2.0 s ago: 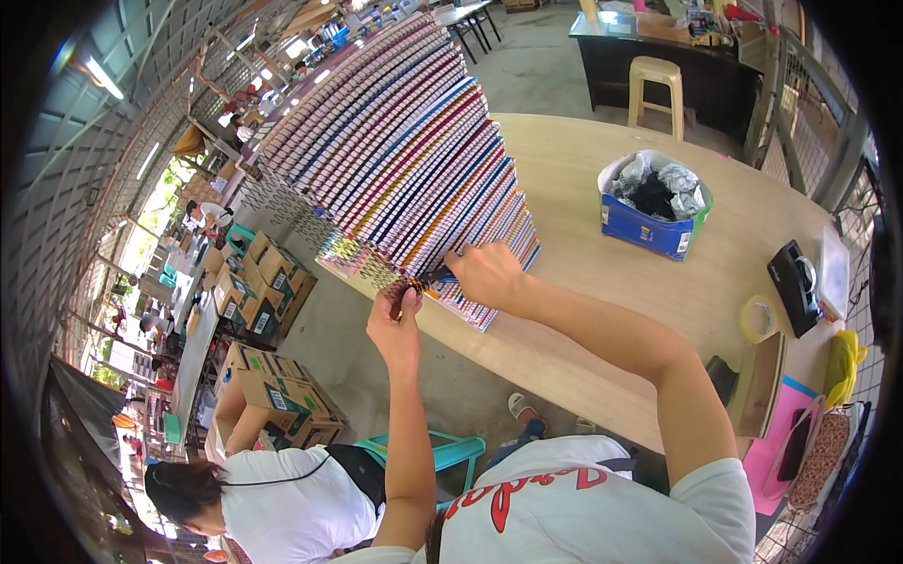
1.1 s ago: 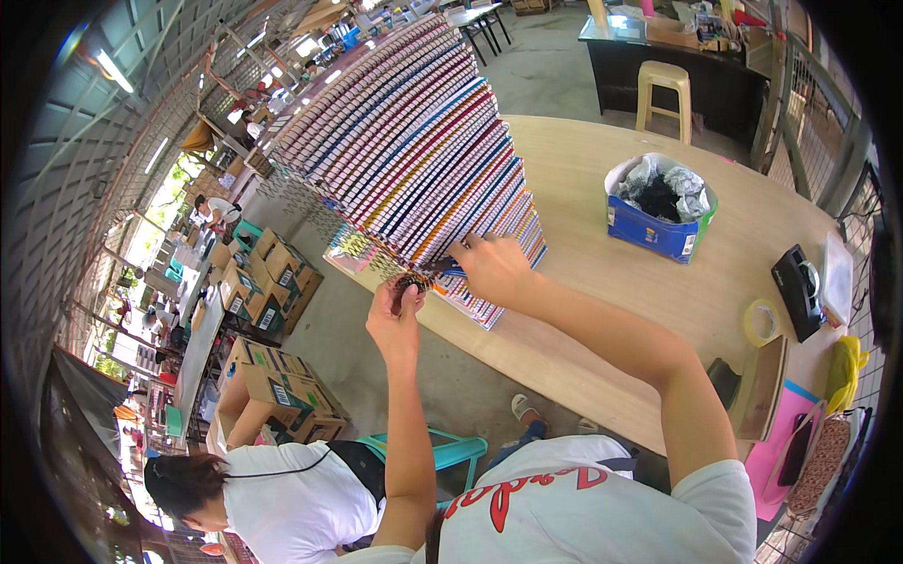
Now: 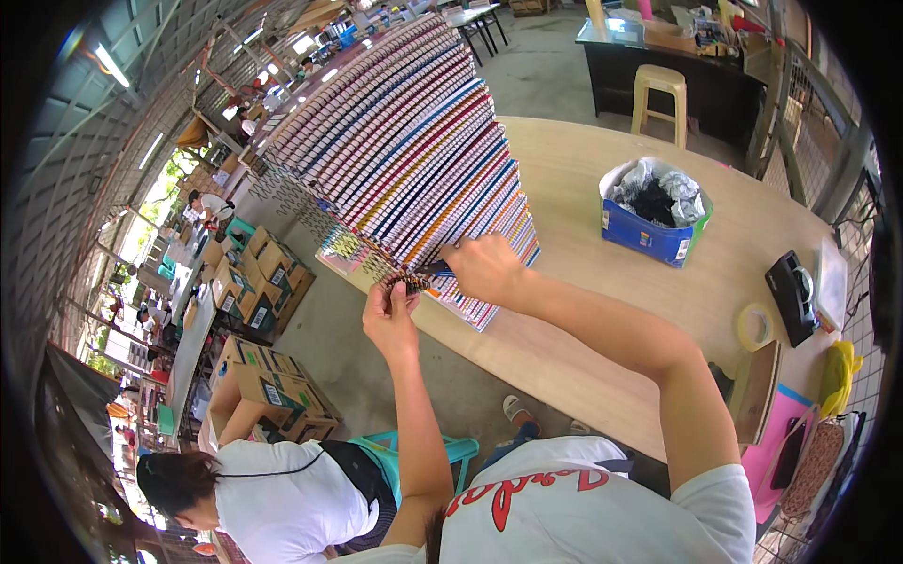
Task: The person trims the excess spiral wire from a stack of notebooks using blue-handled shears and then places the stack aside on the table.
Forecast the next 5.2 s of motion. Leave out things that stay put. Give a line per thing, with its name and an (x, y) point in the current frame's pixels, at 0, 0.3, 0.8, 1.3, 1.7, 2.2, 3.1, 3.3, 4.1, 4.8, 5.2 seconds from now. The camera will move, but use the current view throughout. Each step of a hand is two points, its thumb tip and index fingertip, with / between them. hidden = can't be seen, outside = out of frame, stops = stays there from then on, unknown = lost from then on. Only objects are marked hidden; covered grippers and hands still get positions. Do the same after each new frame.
blue-handled shears: (442, 268) (537, 265) (667, 272) (456, 271) (443, 268) (441, 261) (436, 254) (430, 253) (425, 246) (423, 249) (416, 247)
bunch of black spiral wire offcuts: (405, 283) (429, 298) (610, 202) hidden hidden hidden hidden hidden hidden hidden hidden
bunch of black spiral wire offcuts: hidden hidden hidden hidden hidden (391, 278) (384, 275) (382, 273) (376, 265) stops
left hand: (399, 282)/(399, 279) (419, 295)/(422, 292) (621, 204)/(603, 188) (400, 288)/(378, 283) (401, 279)/(387, 278) (399, 279)/(386, 276) (388, 278)/(384, 275) (387, 274)/(382, 269) (383, 268)/(371, 255) stops
right hand: (463, 268)/(458, 258) (528, 275)/(537, 268) (651, 266)/(658, 270) (464, 282)/(469, 251) (457, 276)/(456, 248) (470, 266)/(459, 247) (463, 262)/(454, 242) (455, 262)/(446, 234) (435, 261)/(439, 224) (441, 256)/(438, 226) (437, 247)/(438, 233)

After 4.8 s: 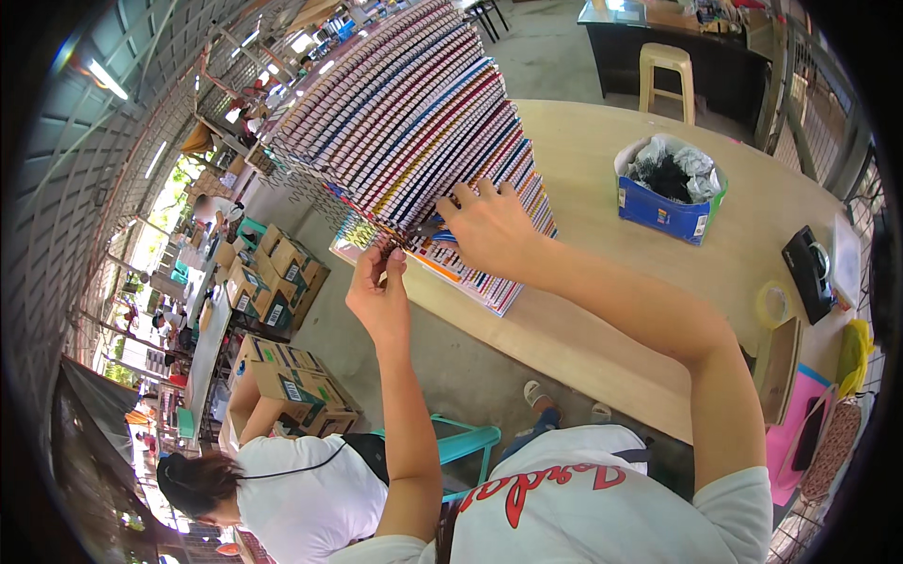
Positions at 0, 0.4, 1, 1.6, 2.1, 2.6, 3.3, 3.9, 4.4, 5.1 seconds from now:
blue-handled shears: (440, 233) (433, 230) (434, 224) (434, 222) (427, 218) (421, 216) (417, 212) (418, 205) (408, 209) (418, 186)
bunch of black spiral wire offcuts: (388, 247) (391, 245) (390, 243) (387, 242) (380, 236) (376, 236) (365, 236) (360, 230) (362, 231) (362, 241)
left hand: (396, 250)/(388, 244) (394, 249)/(390, 242) (391, 244)/(387, 238) (389, 244)/(386, 240) (382, 240)/(375, 232) (378, 239)/(374, 233) (366, 239)/(351, 223) (362, 235)/(348, 222) (357, 236)/(351, 225) (354, 241)/(353, 230)
right hand: (459, 238)/(454, 208) (455, 230)/(455, 215) (446, 241)/(451, 204) (464, 222)/(456, 210) (444, 224)/(443, 195) (437, 231)/(442, 193) (432, 226)/(437, 191) (454, 212)/(443, 189) (433, 205)/(428, 182) (434, 189)/(441, 179)

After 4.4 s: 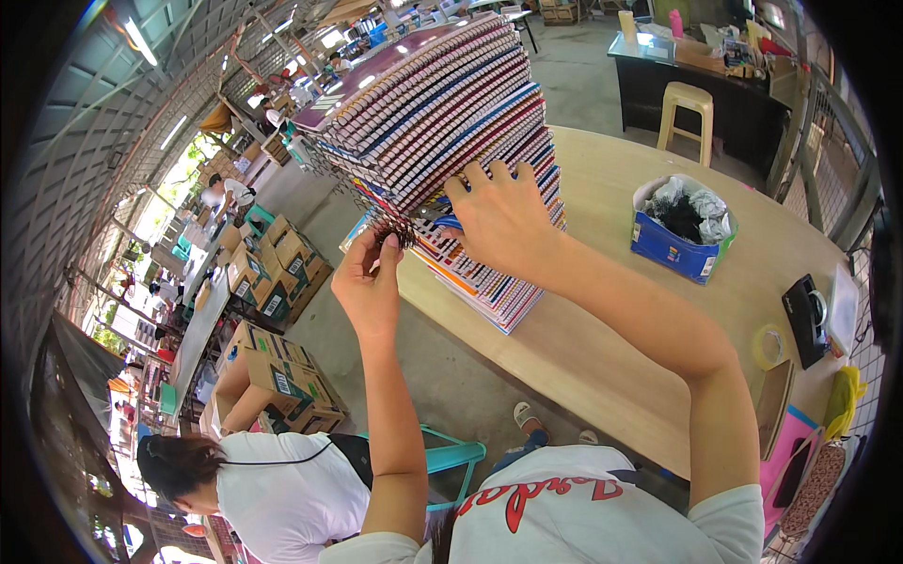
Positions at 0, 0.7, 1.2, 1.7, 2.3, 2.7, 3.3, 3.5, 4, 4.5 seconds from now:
blue-handled shears: (443, 217) (457, 197) (747, 195) (479, 214) (436, 213) (448, 202) (436, 204) (437, 198) (430, 193) (438, 180)
bunch of black spiral wire offcuts: (394, 233) (391, 243) (648, 191) hidden hidden hidden hidden hidden hidden hidden
bunch of black spiral wire offcuts: hidden hidden hidden hidden (377, 220) (380, 220) (380, 219) (376, 215) (371, 208) (369, 201)
left hand: (389, 237)/(382, 225) (384, 241)/(383, 231) (655, 199)/(649, 191) (385, 249)/(347, 239) (386, 220)/(379, 215) (383, 218)/(379, 213) (383, 220)/(379, 214) (382, 217)/(376, 209) (379, 210)/(373, 203) (375, 203)/(367, 195)
right hand: (467, 217)/(466, 195) (472, 202)/(479, 193) (723, 195)/(737, 202) (486, 233)/(494, 195) (449, 229)/(462, 194) (476, 212)/(473, 189) (455, 206)/(459, 184) (468, 204)/(466, 189) (449, 197)/(458, 172) (449, 199)/(459, 161)

